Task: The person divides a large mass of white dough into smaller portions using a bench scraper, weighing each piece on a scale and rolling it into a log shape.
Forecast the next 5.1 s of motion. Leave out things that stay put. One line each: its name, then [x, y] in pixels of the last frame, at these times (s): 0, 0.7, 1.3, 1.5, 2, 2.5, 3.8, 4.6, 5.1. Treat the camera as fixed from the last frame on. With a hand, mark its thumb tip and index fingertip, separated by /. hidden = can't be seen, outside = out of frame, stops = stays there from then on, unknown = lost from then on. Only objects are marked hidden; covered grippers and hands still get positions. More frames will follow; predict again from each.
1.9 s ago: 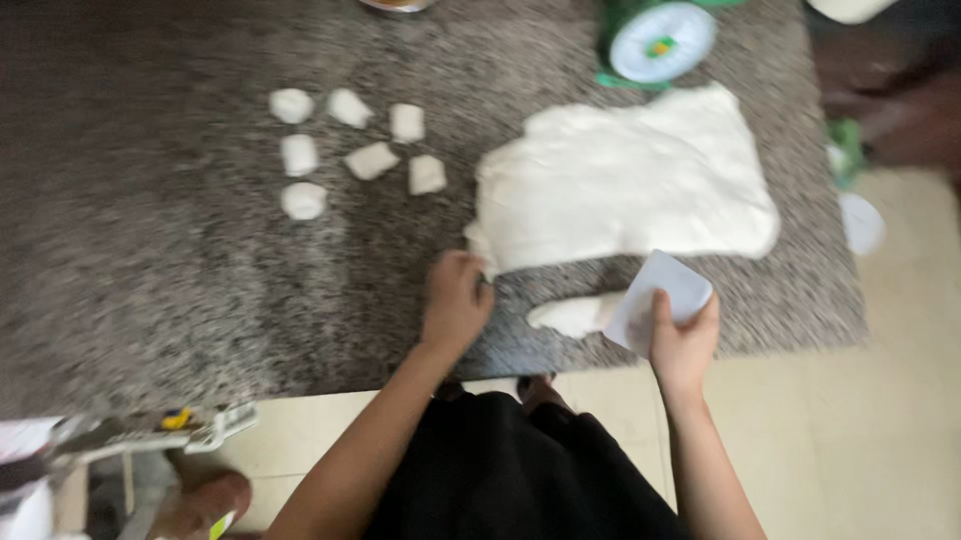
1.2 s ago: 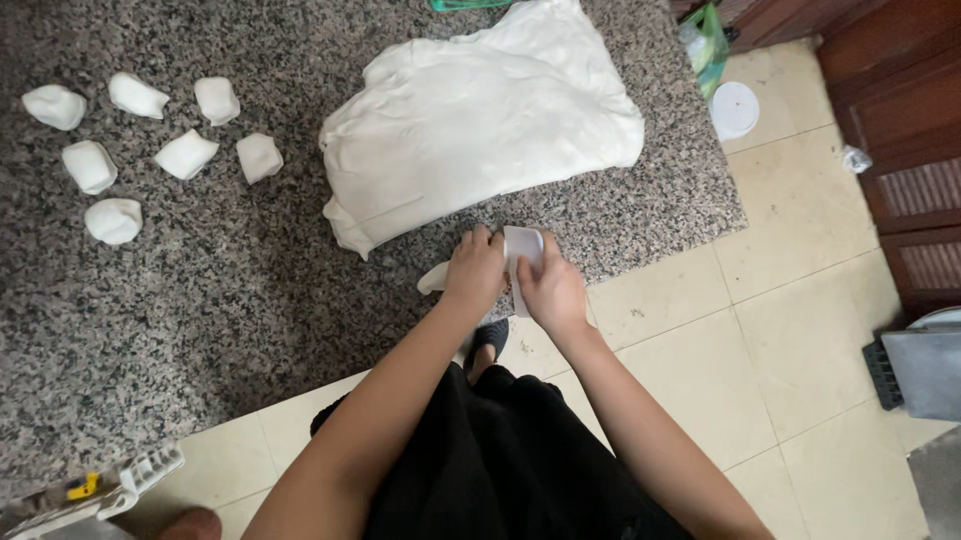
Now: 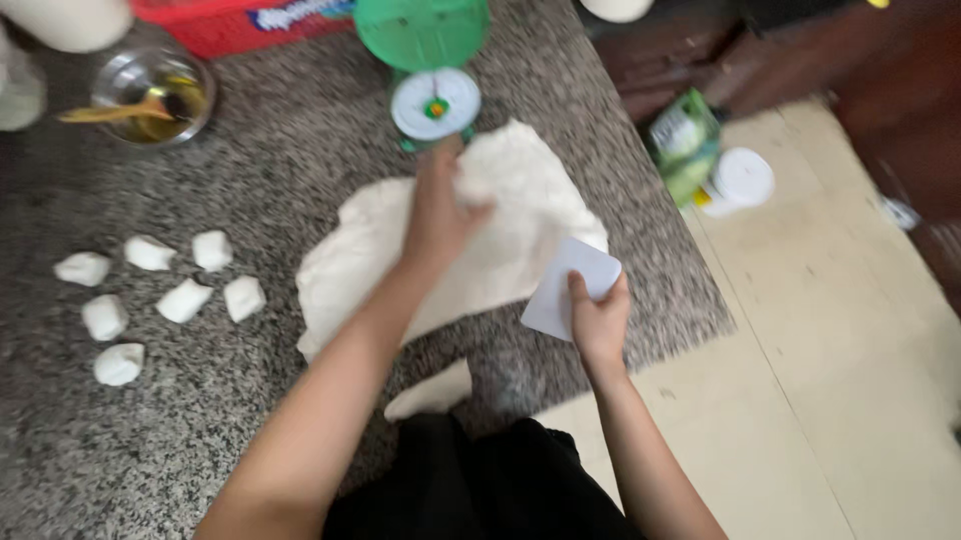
white plastic bench scraper: [568, 288] [538, 248] [537, 253] [515, 261] [508, 338] [509, 340] [525, 362] [560, 354] [554, 348]
short white dough strip: [432, 393] [432, 393] [432, 393] [432, 393] [432, 393] [432, 393] [466, 361] [457, 349] [510, 327]
small white dough piece: [469, 282] [444, 63] [445, 69] [452, 196] [471, 335] [486, 340] [191, 351] stops
left hand: [490, 205]/[458, 149] [469, 74]/[394, 8] [454, 94]/[415, 21] [472, 209]/[446, 172] [488, 346]/[471, 324] [498, 353]/[486, 332] [459, 394]/[447, 355] [459, 373]/[442, 340] [508, 352]/[499, 318]
right hand: [574, 272]/[591, 259] [540, 235]/[549, 222] [540, 238]/[550, 223] [514, 249]/[524, 230] [504, 332]/[505, 297] [507, 341]/[509, 308] [524, 350]/[537, 318] [557, 340]/[561, 325] [552, 337]/[565, 313]

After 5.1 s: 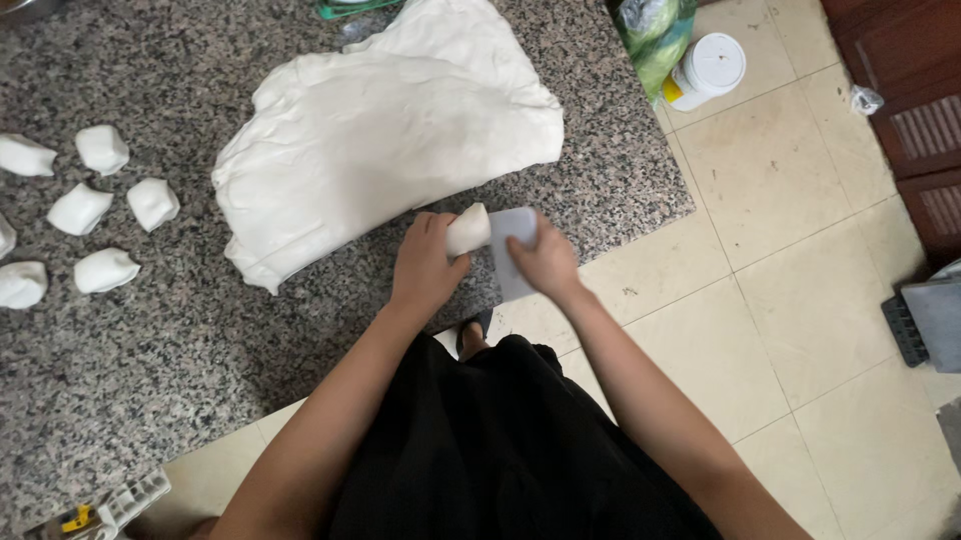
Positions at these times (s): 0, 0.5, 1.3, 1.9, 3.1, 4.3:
white plastic bench scraper: [514, 252] [529, 237] [460, 215] [540, 190] [500, 142] [475, 230]
short white dough strip: [466, 231] [472, 242] [452, 260] [433, 262] [433, 262] [453, 216]
small white dough piece: hidden hidden hidden [500, 239] outside outside
left hand: [464, 257]/[453, 221] [463, 267]/[458, 226] [458, 277]/[456, 238] [502, 261]/[502, 213] [458, 189]/[447, 167] [448, 233]/[451, 204]
right hand: [510, 241]/[524, 217] [523, 226]/[545, 198] [460, 224]/[461, 193] [539, 175]/[563, 154] [498, 126]/[509, 107] [473, 222]/[477, 184]

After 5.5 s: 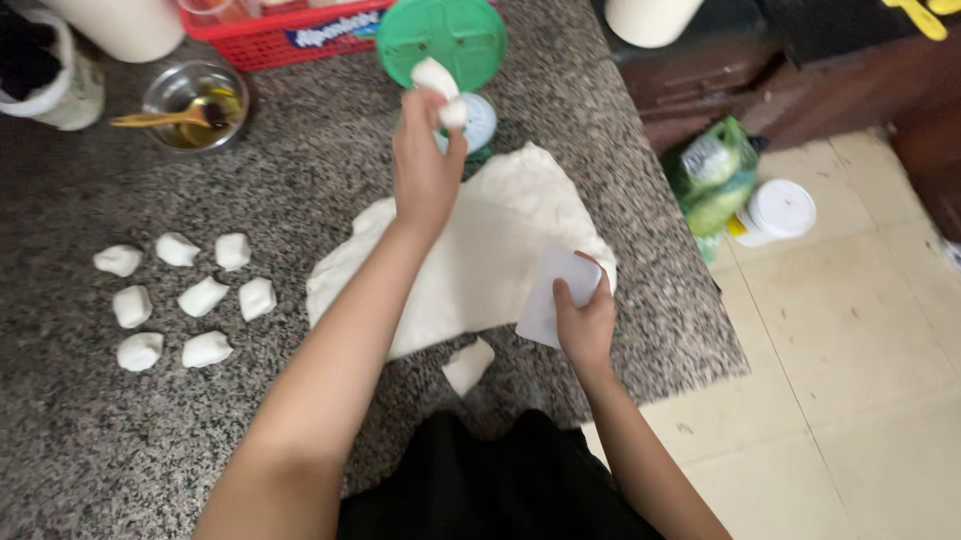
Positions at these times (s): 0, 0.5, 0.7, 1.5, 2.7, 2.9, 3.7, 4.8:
white plastic bench scraper: [556, 294] [528, 266] [525, 265] [540, 273] [490, 357] [491, 372] [440, 346] [542, 314]
short white dough strip: [468, 366] [468, 366] [468, 366] [468, 366] [468, 366] [468, 366] [442, 354] [438, 366]
small white dough piece: [434, 78] [441, 81] [441, 79] [443, 87] [266, 314] [249, 319] [256, 328] [256, 328]
left hand: [455, 132]/[440, 106] [433, 84]/[415, 45] [436, 84]/[415, 44] [464, 103]/[433, 73] [272, 339]/[245, 310] [278, 343]/[256, 312] [450, 366]/[433, 340] [481, 270]/[451, 238]
right hand: [560, 281]/[577, 254] [530, 252]/[545, 228] [526, 251]/[541, 227] [544, 260]/[561, 236] [489, 344]/[510, 318] [487, 359]/[502, 330] [443, 353]/[436, 325] [540, 300]/[556, 273]

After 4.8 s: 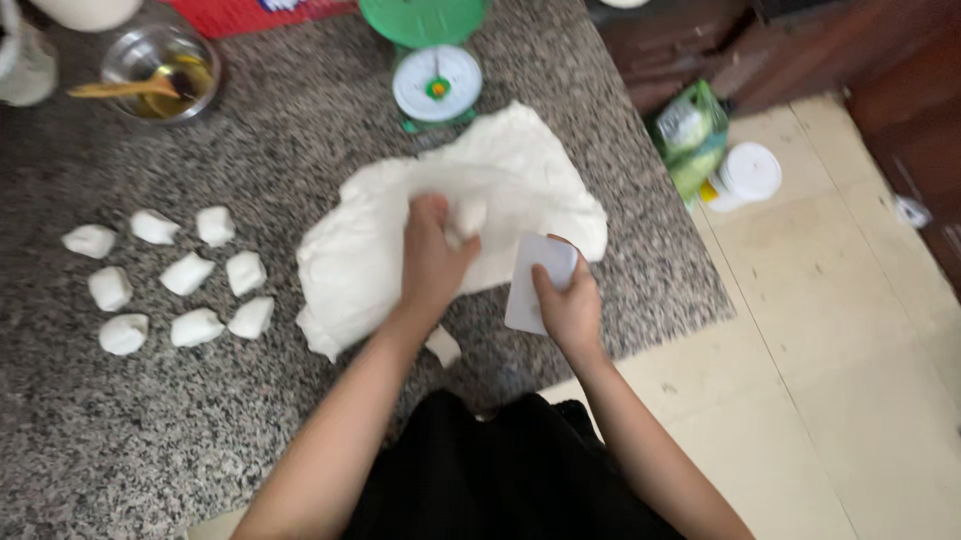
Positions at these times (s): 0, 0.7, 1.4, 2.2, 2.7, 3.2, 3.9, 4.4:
white plastic bench scraper: [539, 282] [487, 223] [497, 222] [435, 340] [419, 331] [440, 331] [437, 306] [518, 281]
small white dough piece: [467, 219] [428, 32] [431, 36] [360, 337] [372, 333] [372, 333] [123, 361] [95, 385]
left hand: [476, 241]/[444, 209] [425, 39]/outside [435, 58]/outside [397, 351]/[391, 331] [418, 340]/[418, 344] [352, 343]/[349, 338] [140, 365]/[106, 379] [411, 350]/[398, 324]
right hand: [537, 269]/[551, 241] [482, 212]/[489, 186] [490, 211]/[499, 190] [430, 327]/[433, 290] [421, 336]/[418, 305] [433, 319]/[439, 285] [431, 296]/[444, 264] [516, 267]/[536, 249]

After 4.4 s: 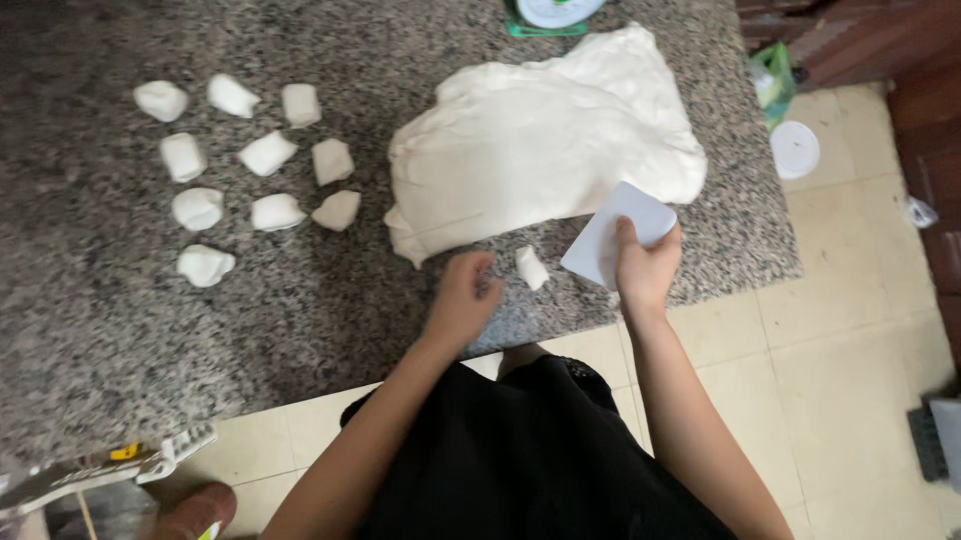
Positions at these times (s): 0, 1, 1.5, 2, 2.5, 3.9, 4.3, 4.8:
white plastic bench scraper: [619, 235] [432, 269] [465, 262] [560, 191] [558, 149] [377, 245] [380, 242] [389, 237]
short white dough strip: [532, 267] [348, 320] hidden hidden hidden hidden hidden hidden
left hand: [499, 285]/[488, 257] [334, 319]/[335, 316] [402, 208]/[402, 212] [442, 236]/[398, 202] [456, 250]/[410, 210] [416, 251]/[366, 251] [429, 251]/[381, 240] [419, 272]/[358, 281]
right hand: [624, 221]/[644, 207] [442, 269]/[441, 265] [486, 258]/[474, 259] [586, 187]/[575, 207] [555, 206]/[548, 173] [389, 243]/[373, 233] [408, 246]/[367, 239] [420, 244]/[381, 239]

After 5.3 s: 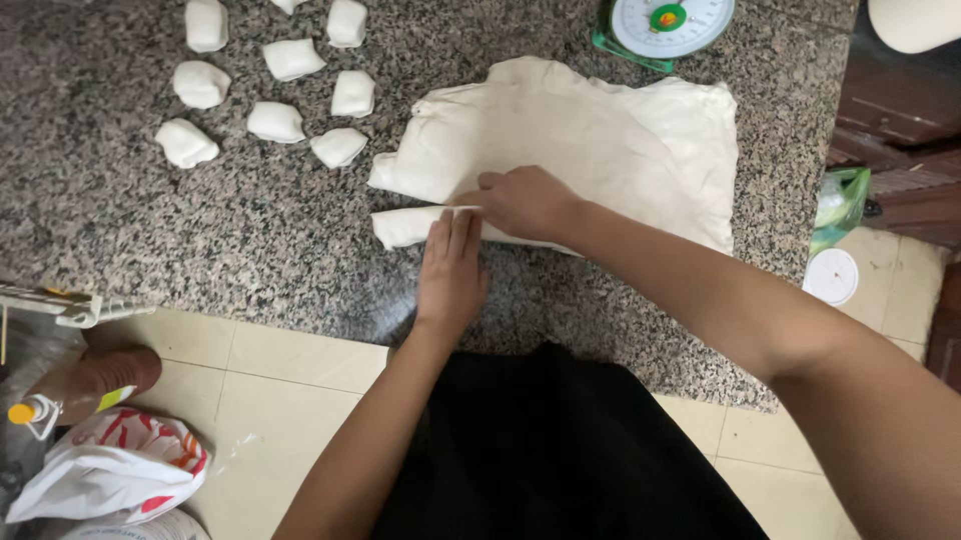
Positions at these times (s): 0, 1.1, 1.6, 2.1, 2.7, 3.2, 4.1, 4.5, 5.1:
white plastic bench scraper: [466, 207] [555, 210] [534, 216] [532, 262] [615, 245] [597, 249] [711, 265] [694, 268] [690, 294]
long white dough strip: [428, 226] [490, 239] [494, 241] [495, 248] [549, 266] [524, 267] [563, 276] [547, 274] [562, 265]
left hand: [483, 269]/[473, 214] [525, 283]/[547, 230] [532, 283]/[553, 231] [533, 310]/[548, 269] [607, 303]/[640, 262] [604, 320]/[626, 274] [661, 315]/[703, 270] [664, 312]/[689, 272] [668, 334]/[688, 302]
right hand: [482, 212]/[456, 204] [572, 221]/[545, 203] [551, 226]/[525, 212] [548, 260]/[519, 250] [643, 260]/[630, 247] [614, 260]/[589, 243] [728, 279]/[701, 255] [709, 274]/[686, 260] [703, 301]/[681, 286]

